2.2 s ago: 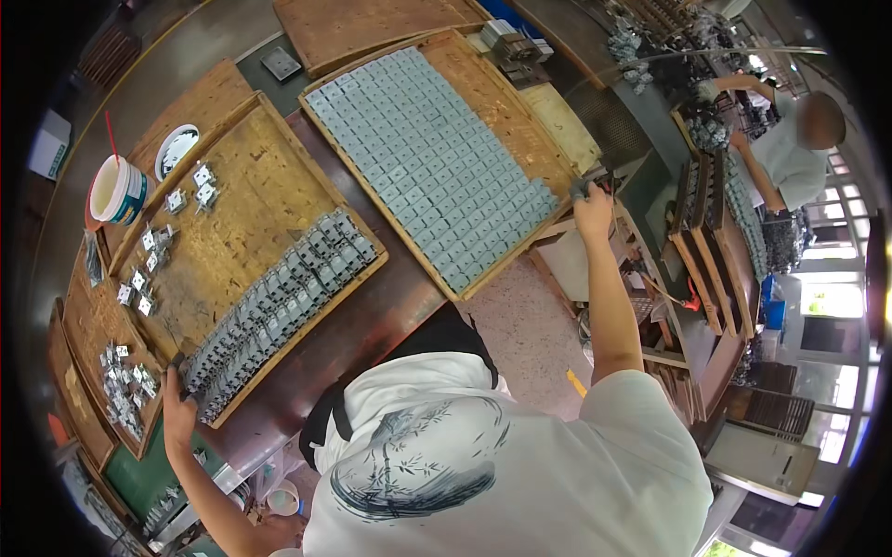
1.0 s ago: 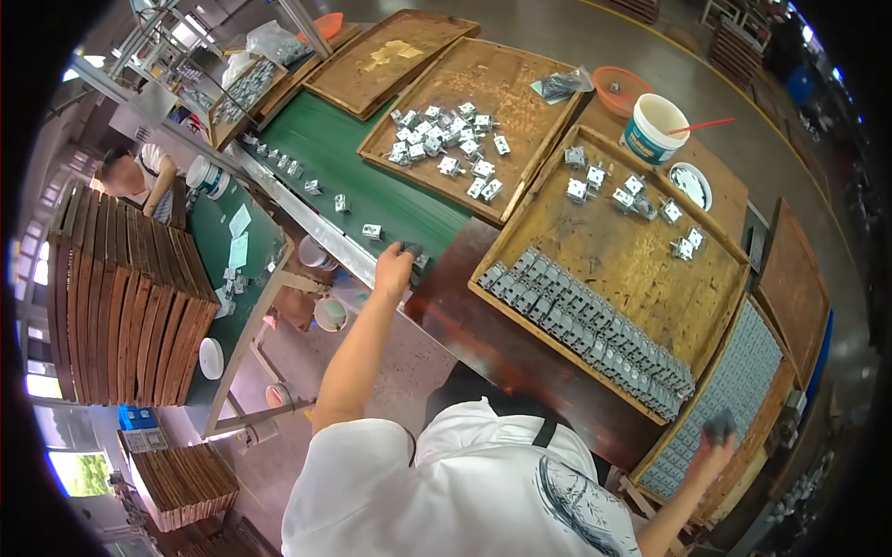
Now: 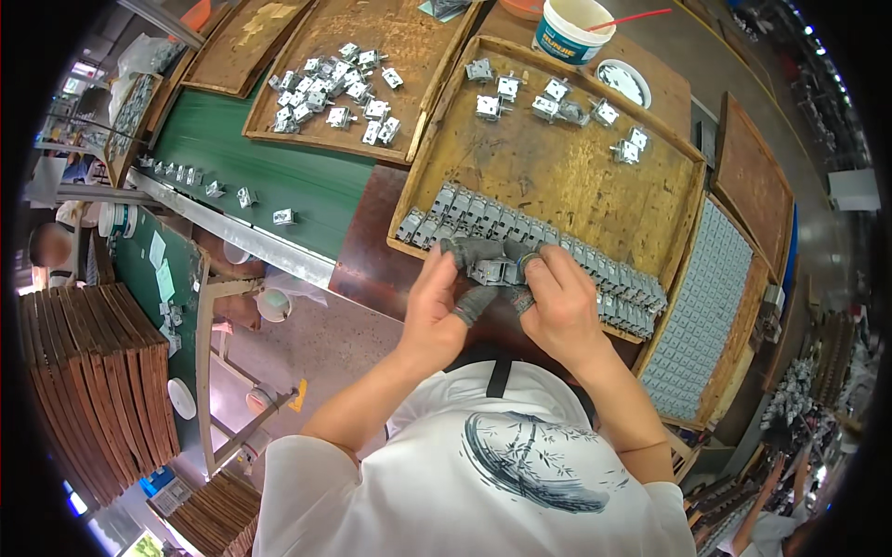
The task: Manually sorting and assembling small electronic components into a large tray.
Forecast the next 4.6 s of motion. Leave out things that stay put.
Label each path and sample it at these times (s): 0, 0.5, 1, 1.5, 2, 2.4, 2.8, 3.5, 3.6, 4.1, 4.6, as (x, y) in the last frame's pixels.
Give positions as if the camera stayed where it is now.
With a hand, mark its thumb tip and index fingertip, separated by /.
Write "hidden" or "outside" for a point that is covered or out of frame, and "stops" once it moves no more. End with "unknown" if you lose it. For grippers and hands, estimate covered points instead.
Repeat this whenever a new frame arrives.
silver metal switch body: (488, 272) (502, 292) (424, 197) (431, 180) hidden hidden hidden hidden hidden hidden hidden
gray square cover: (502, 272) (505, 292) (424, 190) (431, 176) hidden hidden hidden hidden hidden hidden hidden
silver metal switch body: (284, 217) (284, 217) (284, 217) (284, 217) (284, 217) (284, 217) (284, 217) (383, 241) (437, 252) (505, 310) (541, 335)
gray square cover: hidden hidden hidden hidden (739, 288) (739, 259) (752, 260) (661, 271) (640, 284) (574, 322) (552, 334)
left hand: (490, 292)/(494, 251) (512, 320)/(512, 253) (431, 206)/(432, 167) (413, 186)/(437, 181) (386, 209)/(424, 166) (361, 226)/(362, 185) (289, 233)/(276, 233) (384, 243)/(381, 219) (453, 262)/(445, 230) (504, 337)/(503, 277) (509, 357)/(527, 324)
right hand: (527, 282)/(529, 267) (493, 317)/(509, 297) (525, 314)/(529, 299) (590, 337)/(589, 333) (739, 288)/(737, 281) (739, 251)/(742, 254) (759, 254)/(761, 260) (659, 269)/(665, 253) (634, 284)/(641, 262) (561, 341)/(573, 308) (570, 354)/(579, 337)

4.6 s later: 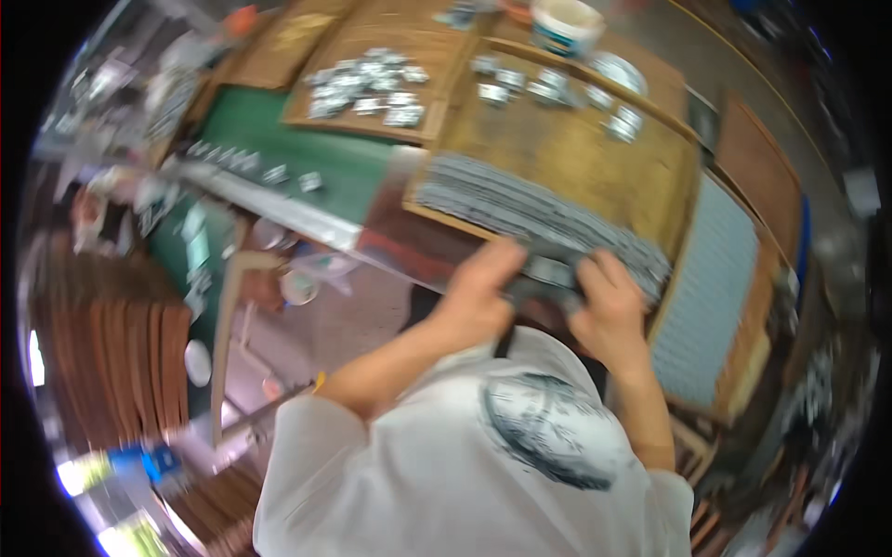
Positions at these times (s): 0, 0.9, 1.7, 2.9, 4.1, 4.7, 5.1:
silver metal switch body: (544, 270) (591, 297) (562, 295) (656, 241) (672, 248) stops
gray square cover: (555, 272) (597, 298) (565, 296) (657, 238) (672, 245) stops
silver metal switch body: (309, 181) (309, 181) (309, 181) (309, 181) (346, 183) (617, 225) (643, 252)
gray square cover: hidden hidden hidden (752, 308) (724, 260) (644, 240) (651, 254)
left hand: (515, 295)/(531, 261) (561, 303)/(580, 272) (560, 319)/(581, 268) (643, 242)/(651, 229) (352, 193)/(343, 183) (589, 248)/(601, 219) (593, 286)/(624, 247)
right hand: (572, 293)/(579, 273) (591, 294)/(603, 288) (544, 323)/(559, 298) (749, 302)/(742, 299) (721, 258)/(725, 246) (615, 267)/(638, 253) (632, 281)/(642, 264)

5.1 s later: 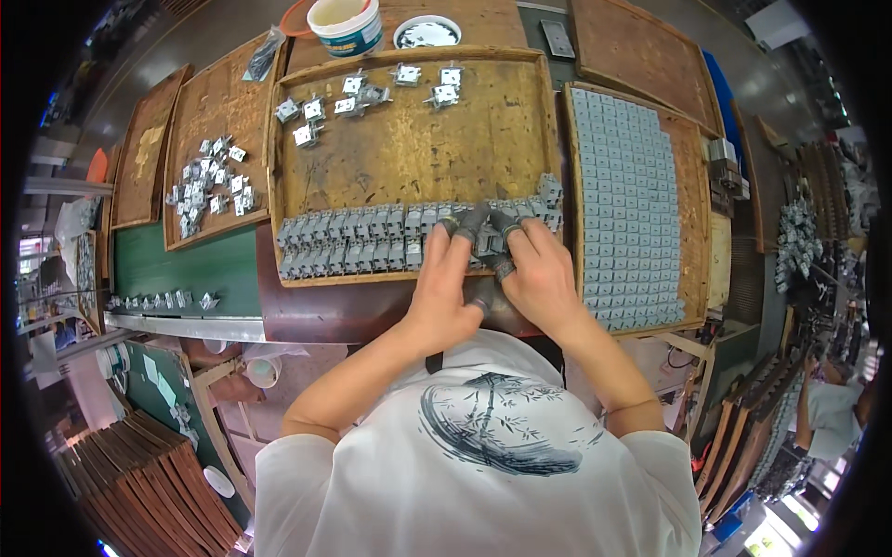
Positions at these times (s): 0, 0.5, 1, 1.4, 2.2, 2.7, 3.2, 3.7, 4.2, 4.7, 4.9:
silver metal switch body: (485, 241) (543, 237) (524, 183) (533, 182) stops
gray square cover: (491, 242) (548, 238) (525, 177) (533, 176) stops
silver metal switch body: (446, 95) (446, 95) (446, 95) (446, 95) (454, 118) (464, 201) (485, 238) (509, 247) (511, 188) (515, 180) (519, 179)
gray square cover: hidden hidden (669, 144) (667, 137) (618, 195) (526, 230) (495, 238) (512, 247) (510, 182) (516, 177) (520, 175)
left hand: (466, 286)/(478, 231) (524, 271)/(543, 221) (500, 195)/(516, 170) (519, 199)/(525, 174) (443, 132)/(436, 105) (471, 215)/(470, 182) (487, 262)/(493, 221) (502, 272)/(506, 220) (502, 199)/(508, 156) (497, 196)/(508, 166) (469, 136)/(475, 97)
right hand: (509, 256)/(509, 236) (525, 262)/(535, 247) (669, 142)/(671, 145) (671, 135)/(674, 136) (613, 191)/(613, 178) (515, 245)/(519, 219) (516, 248)/(523, 232) (502, 264)/(520, 242) (588, 200)/(587, 191) (663, 148)/(667, 149) (670, 152)/(674, 154)

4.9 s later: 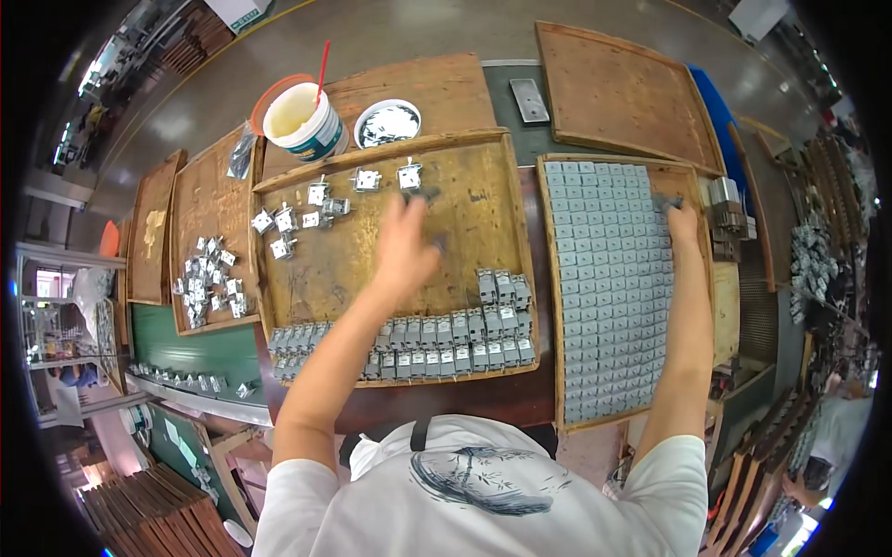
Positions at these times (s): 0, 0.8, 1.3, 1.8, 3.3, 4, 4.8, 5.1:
silver metal switch body: (408, 177) (429, 277) (454, 362) (469, 373) hidden hidden hidden hidden
gray square cover: (668, 205) (544, 284) (471, 358) (473, 370) hidden hidden hidden hidden
silver metal switch body: hidden hidden hidden hidden (267, 345) (291, 377) (428, 371) (437, 371)
gray square cover: hidden hidden hidden hidden (659, 221) (411, 344) (434, 371) (441, 373)
left hand: (432, 240)/(434, 196) (434, 288)/(429, 251) (443, 375)/(453, 348) (471, 395)/(473, 351) (271, 354)/(260, 343) (296, 385)/(284, 363) (421, 396)/(419, 360) (433, 389)/(426, 352)
right hand: (663, 201)/(669, 201) (535, 289)/(538, 262) (483, 371)/(492, 353) (473, 386)/(491, 357) (660, 214)/(655, 202) (409, 360)/(405, 328) (452, 379)/(456, 371) (453, 390)/(462, 370)

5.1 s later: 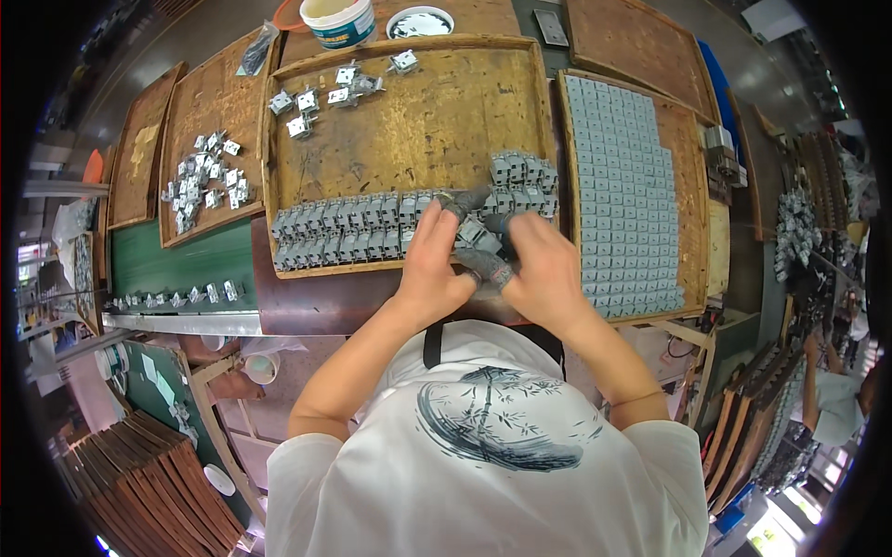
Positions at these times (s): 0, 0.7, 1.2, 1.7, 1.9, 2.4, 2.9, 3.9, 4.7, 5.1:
silver metal switch body: (475, 234) (524, 228) (511, 259) (505, 207) (444, 162) (475, 172) hidden hidden hidden hidden
gray square cover: (479, 235) (528, 229) (515, 261) (506, 203) (443, 158) (474, 168) hidden hidden hidden hidden
silver metal switch body: hidden hidden hidden hidden hidden hidden (231, 286) (412, 237) (450, 242) (471, 240)
gray square cover: hidden hidden hidden hidden (670, 164) (667, 158) (656, 174) (462, 235) (454, 243) (473, 240)
left hand: (465, 258)/(466, 211) (528, 258)/(535, 194) (521, 284)/(527, 234) (505, 223)/(516, 165) (440, 176)/(453, 141) (469, 189)/(472, 160) (252, 282)/(238, 273) (412, 257)/(401, 214) (452, 267)/(443, 216) (477, 259)/(485, 202)
right hand: (491, 254)/(503, 231) (507, 249)/(524, 235) (511, 281)/(523, 257) (559, 210)/(571, 203) (666, 162)/(669, 162) (667, 154)/(671, 153) (657, 170)/(658, 156) (458, 252)/(474, 222) (452, 266)/(461, 234) (467, 264)/(473, 245)

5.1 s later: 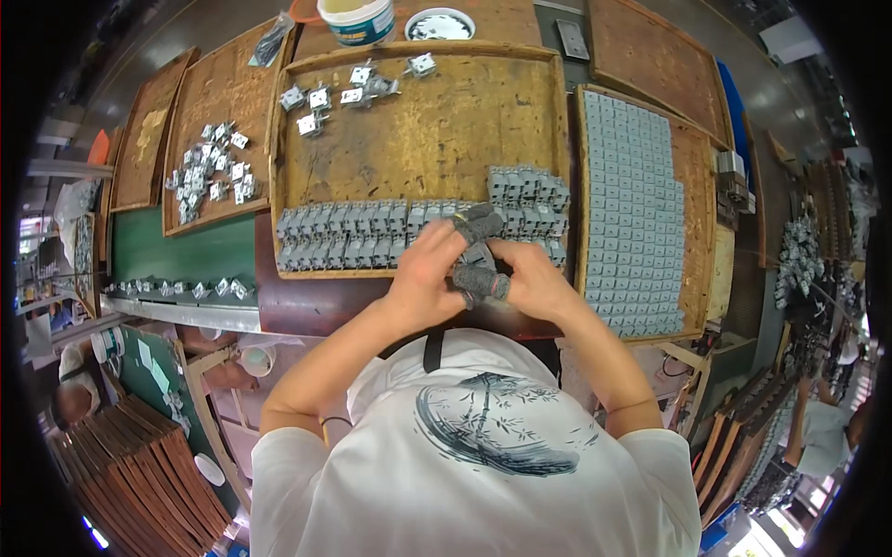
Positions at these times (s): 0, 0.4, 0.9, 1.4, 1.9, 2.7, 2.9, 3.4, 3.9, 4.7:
silver metal switch body: (475, 256) (457, 174) (471, 188) hidden hidden hidden hidden hidden hidden hidden
gray square cover: (478, 256) (457, 169) (471, 184) hidden hidden hidden hidden hidden hidden hidden
silver metal switch body: hidden hidden hidden (233, 283) (262, 266) (413, 245) (432, 260) (462, 243) (483, 265) (443, 187)
gray square cover: hidden (685, 206) (676, 185) (672, 193) (591, 198) (495, 261) (483, 260) (469, 243) (487, 265) (443, 184)
left hand: (480, 276)/(492, 221) (440, 189)/(453, 160) (444, 210)/(455, 159) (238, 286)/(218, 280) (267, 264)/(256, 246) (403, 262)/(411, 206) (429, 278)/(427, 227) (458, 283)/(451, 220) (478, 290)/(485, 233) (437, 201)/(451, 167)
right hand: (471, 281)/(477, 260) (684, 194)/(679, 190) (676, 183)/(678, 183) (674, 188)/(670, 177) (584, 196)/(585, 175) (490, 273)/(498, 240) (484, 278)/(494, 246) (486, 258)/(488, 240) (466, 292)/(479, 271) (677, 200)/(675, 196)

